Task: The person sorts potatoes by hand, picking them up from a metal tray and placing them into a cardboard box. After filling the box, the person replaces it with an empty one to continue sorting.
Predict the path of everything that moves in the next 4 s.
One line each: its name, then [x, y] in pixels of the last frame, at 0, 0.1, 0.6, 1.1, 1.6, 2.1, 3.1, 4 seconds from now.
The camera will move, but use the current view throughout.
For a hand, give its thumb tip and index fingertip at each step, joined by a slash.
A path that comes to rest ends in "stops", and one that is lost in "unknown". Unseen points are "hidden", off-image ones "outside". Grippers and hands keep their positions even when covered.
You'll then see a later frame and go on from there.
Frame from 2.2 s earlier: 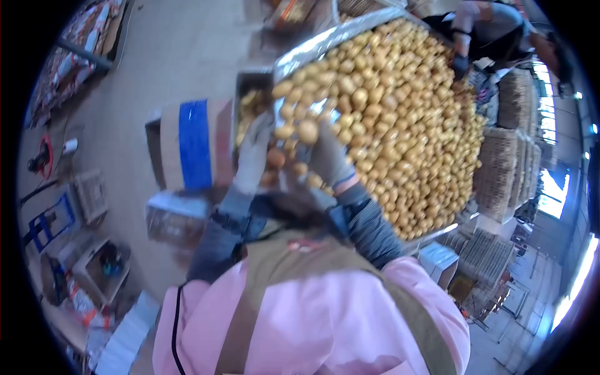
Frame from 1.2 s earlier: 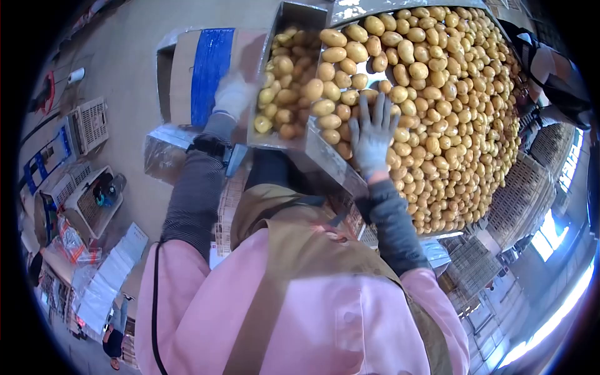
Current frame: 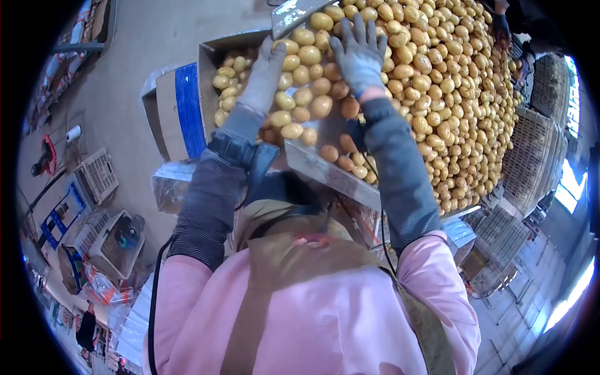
handful of small potatoes: hidden hidden hidden hidden hidden hidden [385, 131] [390, 157]
left hand: [281, 50]/[275, 43] [284, 51]/[275, 41] [289, 73]/[291, 54] [315, 78]/[323, 58] [354, 53]/[350, 44] [346, 36]/[339, 27] [349, 34]/[350, 30] [374, 56]/[382, 38]
right hand: [331, 40]/[347, 17] [313, 59]/[329, 35] [358, 89]/[363, 72] [420, 68]/[408, 61] [370, 115]/[378, 103] [359, 43]/[366, 42] [375, 132]/[380, 117] [397, 150]/[388, 142]

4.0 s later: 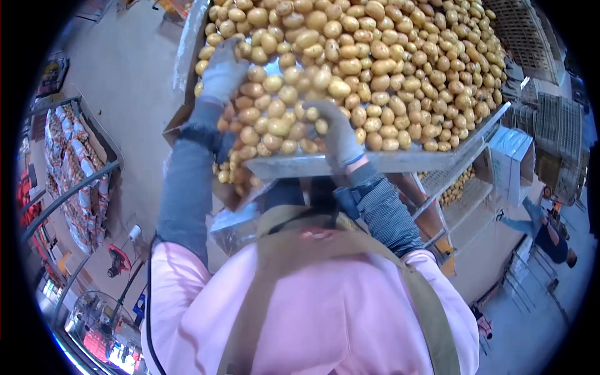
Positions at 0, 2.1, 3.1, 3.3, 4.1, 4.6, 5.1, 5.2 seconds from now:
handful of small potatoes: [317, 120] [440, 240] hidden hidden hidden hidden hidden hidden
left hand: [245, 55]/[238, 37] [353, 135]/[348, 125] [398, 202]/[392, 196] [382, 201]/[383, 192] [223, 136]/[219, 132] [216, 132]/[220, 132] [192, 106]/[192, 102] [205, 71]/[205, 65]
right hand: [317, 110]/[308, 108] [443, 236]/[442, 228] [414, 202]/[419, 196] [437, 214]/[437, 213] [256, 143]/[242, 113] [238, 130]/[222, 114] [240, 79]/[242, 63] [246, 99]/[244, 71]

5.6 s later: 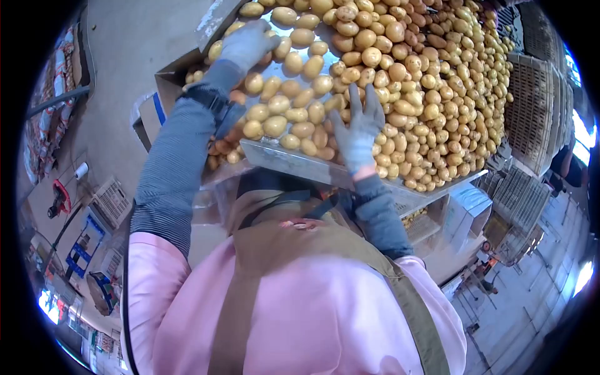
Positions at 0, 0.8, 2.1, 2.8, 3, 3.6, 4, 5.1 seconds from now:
small yellow potato: hidden hidden hidden hidden [392, 131] [389, 108] [394, 190] [379, 249]
left hand: [276, 37]/[265, 28] [252, 79]/[259, 75] [272, 130]/[278, 111] [346, 108]/[352, 94] [348, 115]/[342, 96] [331, 80]/[323, 67] [309, 71]/[311, 69] [380, 183]/[377, 184]
right hand: [328, 119]/[337, 94] [335, 75]/[334, 61] [332, 125]/[349, 103] [364, 100]/[367, 95] [400, 123]/[393, 117] [381, 109]/[378, 104] [406, 180]/[395, 187] [385, 244]/[385, 241]

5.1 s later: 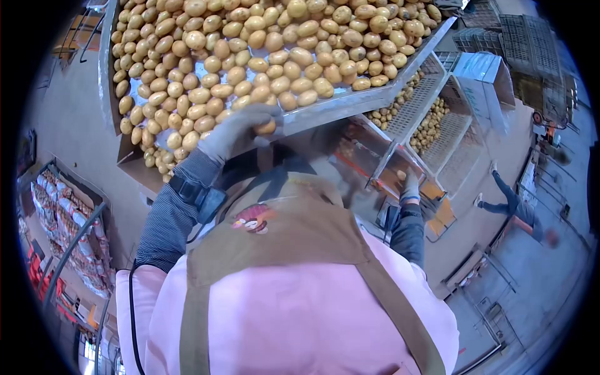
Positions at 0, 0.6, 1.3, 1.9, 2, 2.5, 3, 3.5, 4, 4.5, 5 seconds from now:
brownish potato: [265, 126] [303, 96] hidden hidden hidden hidden hidden hidden hidden hidden hidden
handful of small potatoes: hidden hidden hidden hidden hidden hidden [314, 85] [389, 166] hidden hidden hidden
brownish potato: hidden hidden hidden hidden hidden hidden hidden [272, 47] [348, 129] hidden hidden
left hand: [267, 112]/[278, 113] [307, 102]/[310, 84] [327, 13]/outside [255, 78]/[261, 54] [241, 89]/[240, 63] [295, 41]/[304, 29] [299, 53]/[297, 37] [283, 35]/[272, 30] [348, 136]/[351, 122] [240, 158]/[241, 149] [152, 155]/[148, 146]
right hand: [404, 166]/[404, 163] [329, 35]/[331, 26] [423, 88]/[427, 87] [327, 13]/[328, 6] [322, 5]/[324, 3] outside [332, 74]/[307, 64] [400, 157]/[392, 154] [384, 161]/[367, 155] [408, 107]/[418, 95] [174, 159]/[157, 148]

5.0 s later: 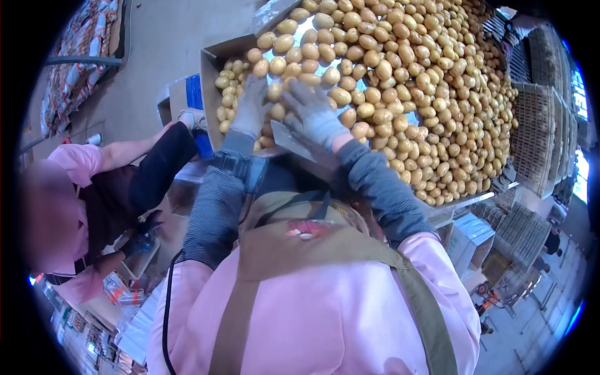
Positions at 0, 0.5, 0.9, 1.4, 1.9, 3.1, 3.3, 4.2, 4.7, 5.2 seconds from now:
cardboard box of potatoes: [234, 96] [234, 96] [234, 96] [234, 96] [234, 96] [234, 96] [234, 96] [250, 101] [211, 123] [189, 130]
left hand: [264, 89]/[263, 76] [263, 94]/[256, 84] [259, 97]/[257, 88] [263, 96]/[260, 89] [259, 101]/[253, 88] [238, 102]/[247, 97] [223, 109]/[232, 104] [207, 140]/[206, 144] [170, 165]/[172, 166] [173, 151]/[163, 140]
right hand: [289, 118]/[286, 93] [296, 117]/[294, 87] [293, 124]/[295, 91] [292, 125]/[294, 91] [288, 109]/[291, 74] [261, 86]/[262, 46] [266, 97]/[263, 56] [264, 103]/[260, 71] [268, 98]/[263, 68] [267, 99]/[263, 71]

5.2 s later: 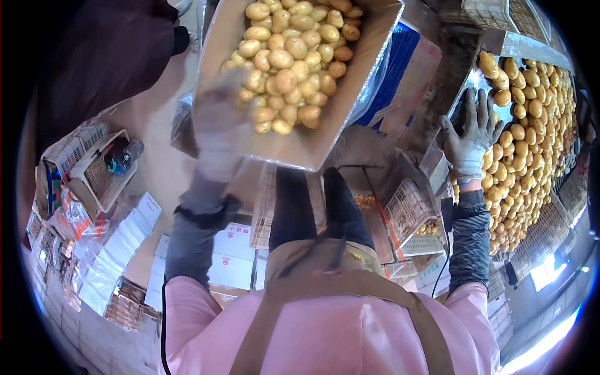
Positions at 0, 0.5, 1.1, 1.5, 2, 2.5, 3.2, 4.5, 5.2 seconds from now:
empty plastic-lined box: [189, 127] [189, 127] [189, 127] [206, 145] [227, 169] [254, 227] [353, 137] [356, 60] [514, 167]
round yellow potato: hidden [300, 103] [230, 181] hidden hidden hidden [370, 82] hidden hidden
left hand: [259, 101]/[248, 72] [276, 102]/[312, 87] [222, 173]/[224, 168] [251, 137]/[244, 140] [226, 202]/[219, 194] [282, 250]/[267, 243] [381, 54]/[376, 53] [320, 76]/[312, 61] [528, 185]/[544, 179]
right hand: [444, 118]/[469, 91] [448, 121]/[474, 95] [449, 122]/[474, 97] [445, 118]/[467, 93] [449, 125]/[473, 104] [455, 129]/[476, 107] [459, 127]/[472, 113] [479, 257]/[479, 251] [473, 238]/[472, 230]

